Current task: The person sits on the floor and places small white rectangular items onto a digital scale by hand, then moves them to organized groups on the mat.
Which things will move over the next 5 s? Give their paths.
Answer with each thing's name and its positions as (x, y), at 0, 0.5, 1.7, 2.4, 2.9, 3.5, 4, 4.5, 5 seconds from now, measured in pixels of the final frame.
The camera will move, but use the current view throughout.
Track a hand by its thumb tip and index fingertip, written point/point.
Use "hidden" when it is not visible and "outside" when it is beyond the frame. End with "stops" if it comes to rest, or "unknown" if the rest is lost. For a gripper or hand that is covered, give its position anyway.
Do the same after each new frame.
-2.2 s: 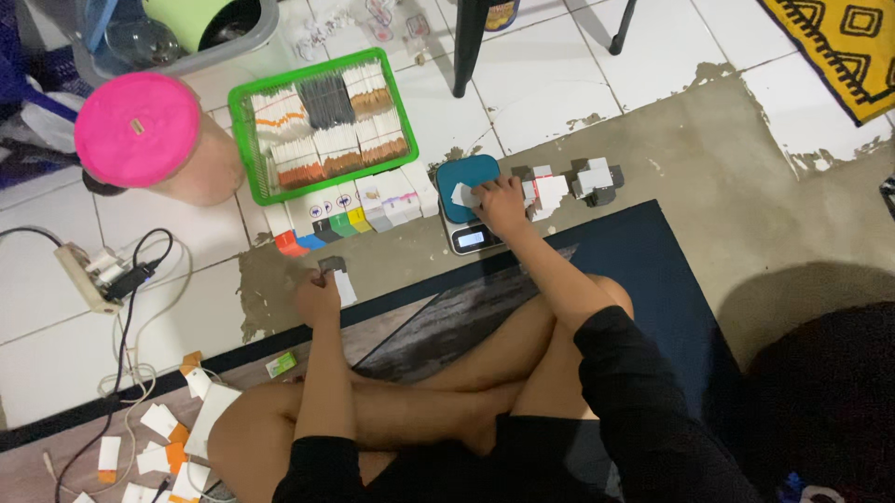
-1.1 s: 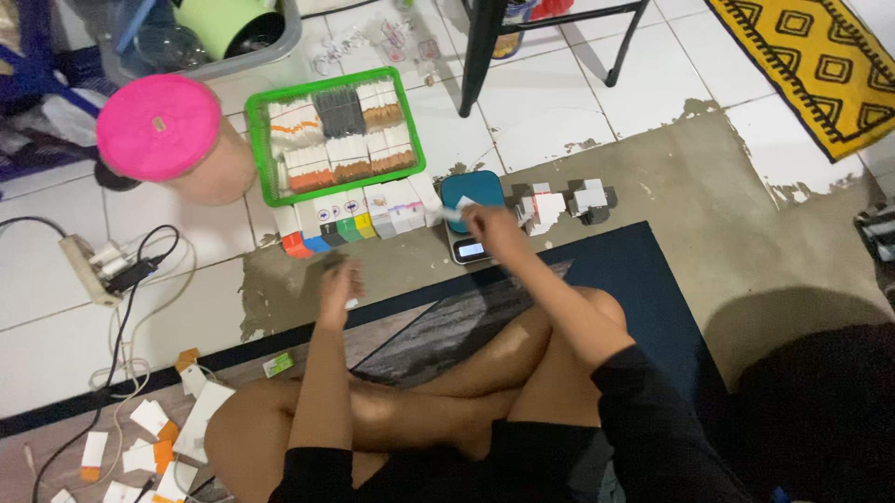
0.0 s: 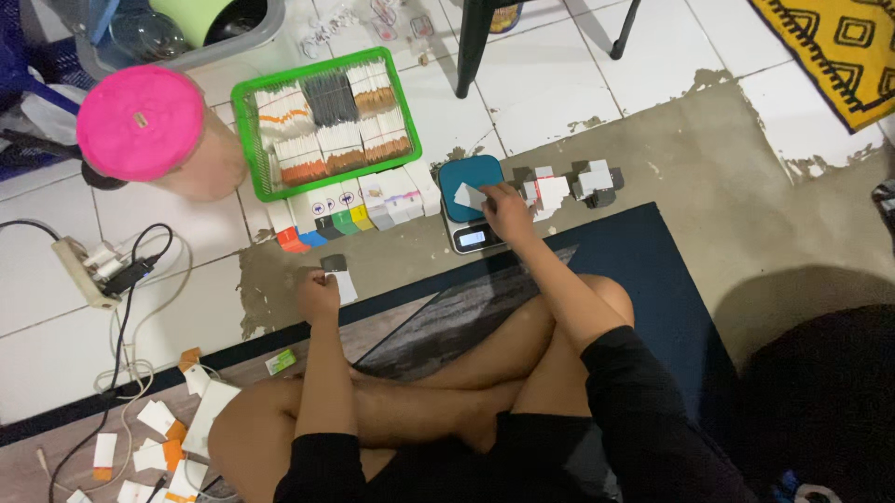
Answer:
bundle of white and gray tags: (473, 198) (470, 198) (474, 203) (474, 203) (474, 203) (471, 200) (465, 217) (426, 300) (430, 308)
left hand: (331, 276)/(324, 277) (342, 272)/(314, 268) (355, 257)/(365, 264) (355, 269)/(350, 267) (334, 277)/(323, 276) (350, 281)/(322, 272) (367, 278)/(330, 253) (414, 314)/(415, 304) (418, 316)/(415, 309)
right hand: (486, 204)/(480, 190) (478, 213)/(475, 185) (442, 247)/(441, 250) (448, 255)/(445, 254) (484, 217)/(480, 214) (468, 235)/(472, 196) (478, 228)/(477, 226) (443, 299)/(442, 297) (447, 309)/(444, 303)

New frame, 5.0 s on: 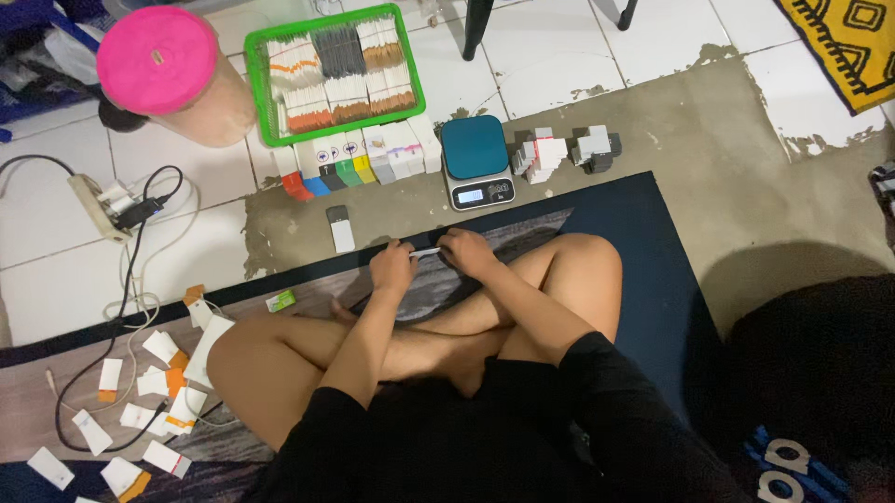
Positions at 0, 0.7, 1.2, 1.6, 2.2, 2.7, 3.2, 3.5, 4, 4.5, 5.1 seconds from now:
bundle of white and gray tags: (427, 251) (425, 250) (428, 249) (426, 245) (415, 251) (428, 248) (506, 211) (563, 210) (572, 185) (601, 177) (606, 138)
left hand: (415, 258)/(412, 252) (421, 252)/(415, 247) (418, 246)/(414, 247) (412, 249)/(413, 247) (421, 240)/(417, 247) (432, 242)/(425, 243) (510, 205)/(508, 205) (563, 225)/(555, 225) (578, 189)/(572, 199) (609, 183)/(588, 178) (607, 205)/(601, 192)
right hand: (443, 251)/(440, 246) (442, 248)/(439, 244) (441, 249)/(437, 242) (443, 245)/(440, 241) (431, 239)/(425, 230) (437, 244)/(442, 234) (504, 220)/(503, 214) (574, 208)/(580, 199) (597, 213)/(595, 201) (622, 193)/(622, 190) (618, 153)/(619, 151)

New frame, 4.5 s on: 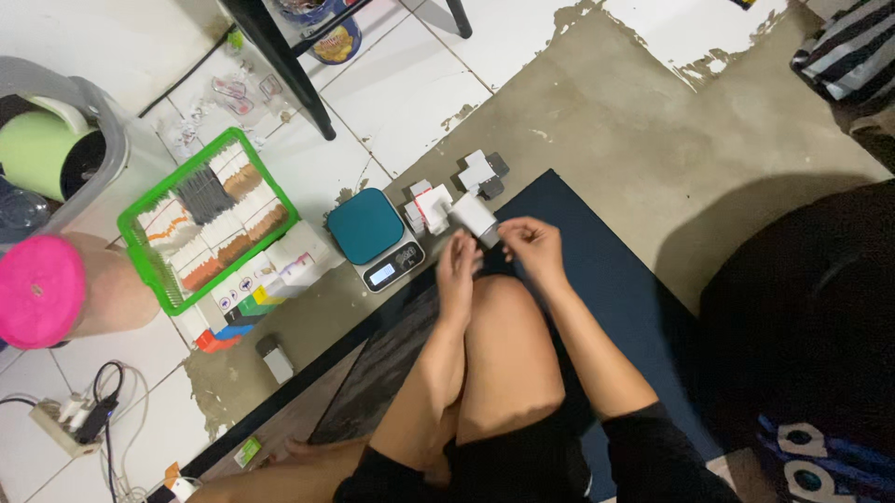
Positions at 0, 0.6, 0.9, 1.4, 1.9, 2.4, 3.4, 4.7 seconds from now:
bundle of white and gray tags: (478, 219) (482, 165) stops
bundle of white and gray tags: hidden hidden hidden (268, 356) (268, 356) (260, 361) (265, 361) (348, 372)
left hand: (472, 240)/(461, 232) (487, 255)/(480, 240) (492, 258)/(491, 254) (432, 338)/(430, 331) (268, 352)/(261, 378) (262, 359)/(258, 372) (269, 365)/(260, 352) (355, 378)/(357, 376)
right hand: (501, 232)/(501, 227) (496, 177)/(496, 174) (505, 177)/(510, 177) (473, 308)/(483, 275) (447, 345)/(462, 318) (455, 337)/(466, 313) (401, 362)/(395, 344) (484, 226)/(483, 222)

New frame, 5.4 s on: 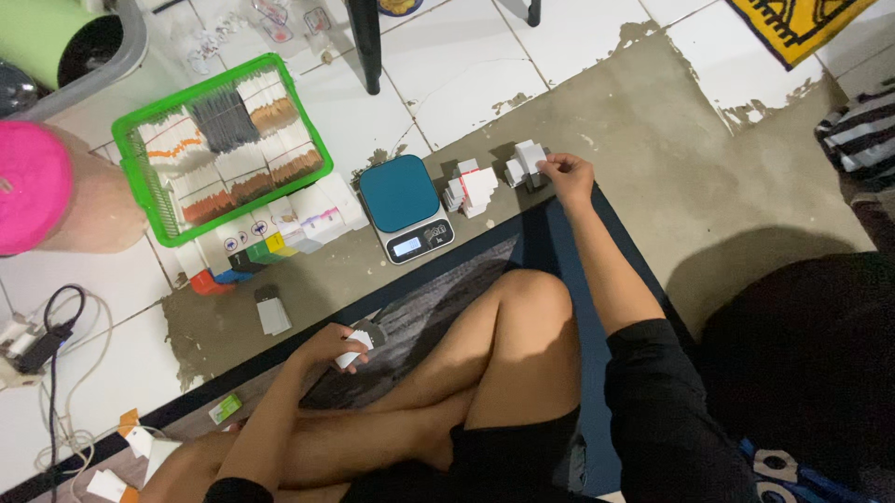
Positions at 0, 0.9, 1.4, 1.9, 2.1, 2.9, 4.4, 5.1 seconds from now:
bundle of white and gray tags: (358, 345) (357, 343) (355, 335) (377, 331) (388, 338) (387, 326) (403, 203) (403, 203)
thin stack of white and gray tags: hidden hidden hidden hidden (528, 261) (528, 261) (527, 258) (555, 187)
left hand: (371, 352)/(366, 351) (367, 350)/(364, 350) (374, 346)/(366, 343) (377, 342)/(377, 328) (388, 350)/(383, 338) (374, 339)/(374, 331) (380, 325)/(369, 310) (382, 324)/(371, 307)
right hand: (539, 162)/(543, 160) (536, 162)/(548, 154) (549, 152)/(550, 146) (380, 345)/(372, 330) (396, 345)/(392, 337) (403, 327)/(402, 322) (538, 265)/(535, 245) (553, 186)/(560, 189)

